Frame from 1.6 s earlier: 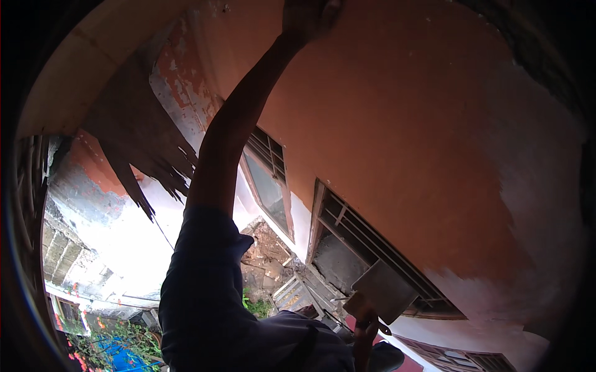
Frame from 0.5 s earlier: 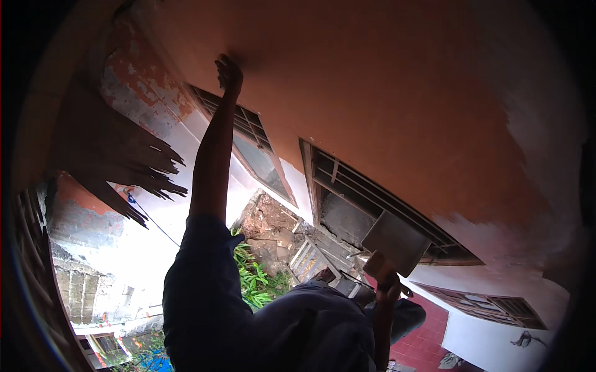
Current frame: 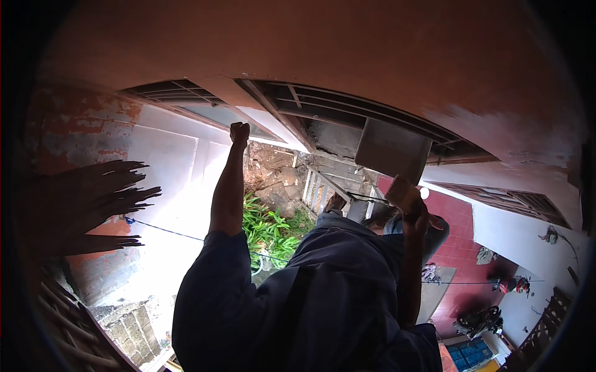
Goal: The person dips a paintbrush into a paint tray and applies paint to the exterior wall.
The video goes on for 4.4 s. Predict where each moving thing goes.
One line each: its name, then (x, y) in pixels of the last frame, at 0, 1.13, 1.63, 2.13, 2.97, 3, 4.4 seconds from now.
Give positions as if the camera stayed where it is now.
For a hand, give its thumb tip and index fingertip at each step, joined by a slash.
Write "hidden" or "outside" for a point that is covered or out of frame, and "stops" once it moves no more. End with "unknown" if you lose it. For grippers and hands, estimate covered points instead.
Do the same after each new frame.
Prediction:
wide wooden-handled paintbrush: (410, 201) (412, 211) (411, 206) (423, 191) (466, 264) (464, 265) (417, 251)
left hand: (248, 126)/(244, 126) (277, 86)/(277, 84) (280, 88)/(273, 78) (276, 84)/(275, 78) (278, 85)/(277, 73) (278, 85)/(276, 73) (269, 87)/(271, 76)
right hand: (412, 206)/(417, 197) (420, 213)/(418, 205) (416, 207)/(415, 199) (428, 201)/(433, 190) (468, 275)/(470, 265) (468, 276)/(469, 268) (408, 251)/(409, 251)

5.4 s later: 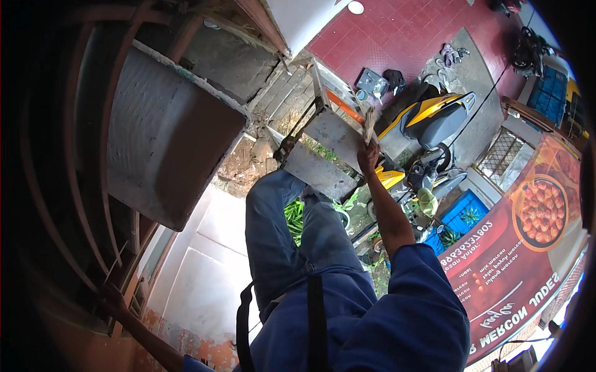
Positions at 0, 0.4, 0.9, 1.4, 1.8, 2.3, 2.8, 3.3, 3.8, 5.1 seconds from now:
wide wooden-handled paintbrush: (369, 129) (372, 128) (373, 121) (369, 119) (374, 121) (364, 110) (362, 118) (370, 135) (367, 142) (161, 165)
left hand: (99, 295)/(98, 290) (95, 301)/(93, 296) (94, 287)/(96, 282) (97, 281)/(97, 277) (98, 274)/(94, 268) (96, 261)/(94, 253) (96, 250)/(94, 251) (176, 224)/(181, 222) (234, 220)/(238, 223) (253, 222)/(258, 224)
right hand: (360, 142)/(365, 137) (363, 141)/(364, 131) (361, 133)/(368, 131) (361, 126)/(368, 130) (367, 128)/(374, 128) (356, 129)/(368, 120) (355, 134)/(367, 125) (376, 156)/(358, 129) (350, 148)/(341, 134) (171, 170)/(153, 159)

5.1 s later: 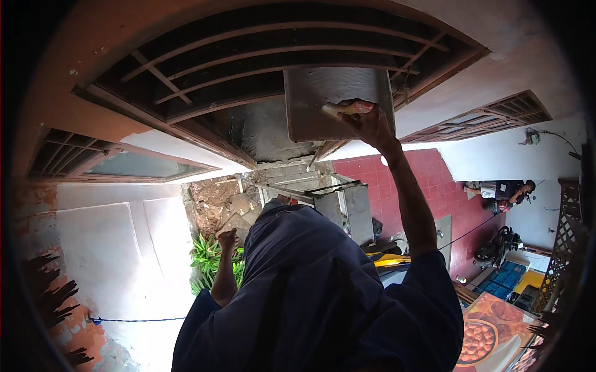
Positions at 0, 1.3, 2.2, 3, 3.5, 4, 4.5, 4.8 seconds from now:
wide wooden-handled paintbrush: (347, 109) (369, 115) (210, 56) (244, 21) (412, 41) (312, 7) (350, 28) (327, 28)
left hand: (235, 227)/(236, 234) (216, 211)/(215, 214) (131, 88)/(129, 72) (131, 88)/(130, 71) (129, 86)/(128, 70) stops
right hand: (344, 117)/(353, 103) (388, 123)/(381, 110) (216, 67)/(224, 32) (229, 41)/(241, 8) (391, 27)/(421, 20) (308, 16)/outside (338, 33)/(369, 18) (333, 27)/(368, 6)

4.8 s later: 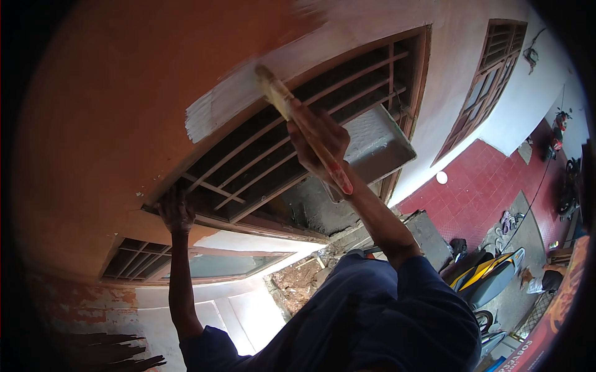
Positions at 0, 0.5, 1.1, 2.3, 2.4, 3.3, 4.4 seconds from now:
wide wooden-handled paintbrush: (295, 117) (219, 166) (383, 51) (236, 129) (179, 201) (373, 123) (377, 151)
right hand: (300, 112)/(306, 89) (228, 188)/(206, 162) (378, 50)/(384, 29) (240, 149)/(220, 119) (194, 216)/(162, 197) (369, 122)/(363, 108) (377, 158)/(374, 148)

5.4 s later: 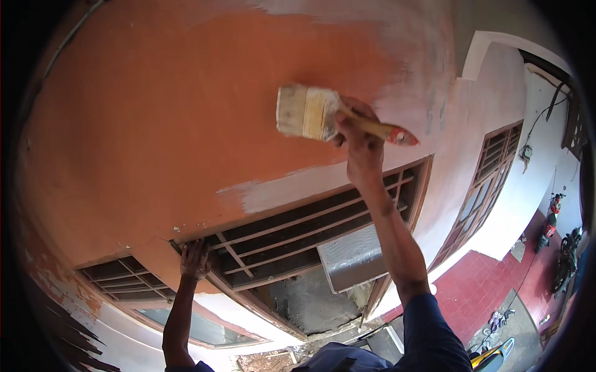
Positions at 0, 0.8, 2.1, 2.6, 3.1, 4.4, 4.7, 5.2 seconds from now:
wide wooden-handled paintbrush: (333, 118) (323, 35) (457, 44) (212, 27) (457, 42) (449, 64) (240, 27) (411, 17)
right hand: (342, 117)/(344, 107) (314, 39)/(321, 32) (451, 37)/(451, 37) (218, 44)/(220, 39) (452, 35)/(452, 37) (441, 52)/(439, 51) (247, 35)/(249, 27) (406, 7)/(403, 9)

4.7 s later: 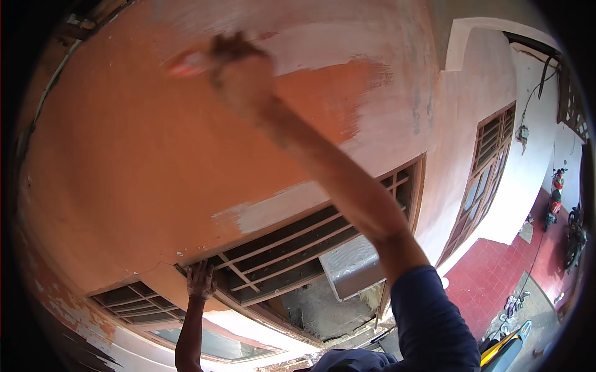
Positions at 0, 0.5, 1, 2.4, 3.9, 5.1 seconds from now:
wide wooden-handled paintbrush: (210, 58) (381, 17) (190, 45) (452, 113) (384, 256) (380, 261)
right hand: (218, 64)/(218, 56) (374, 8)/(373, 10) (197, 58)/(193, 41) (457, 109)/(453, 104) (378, 263)/(378, 254) (378, 267)/(379, 259)

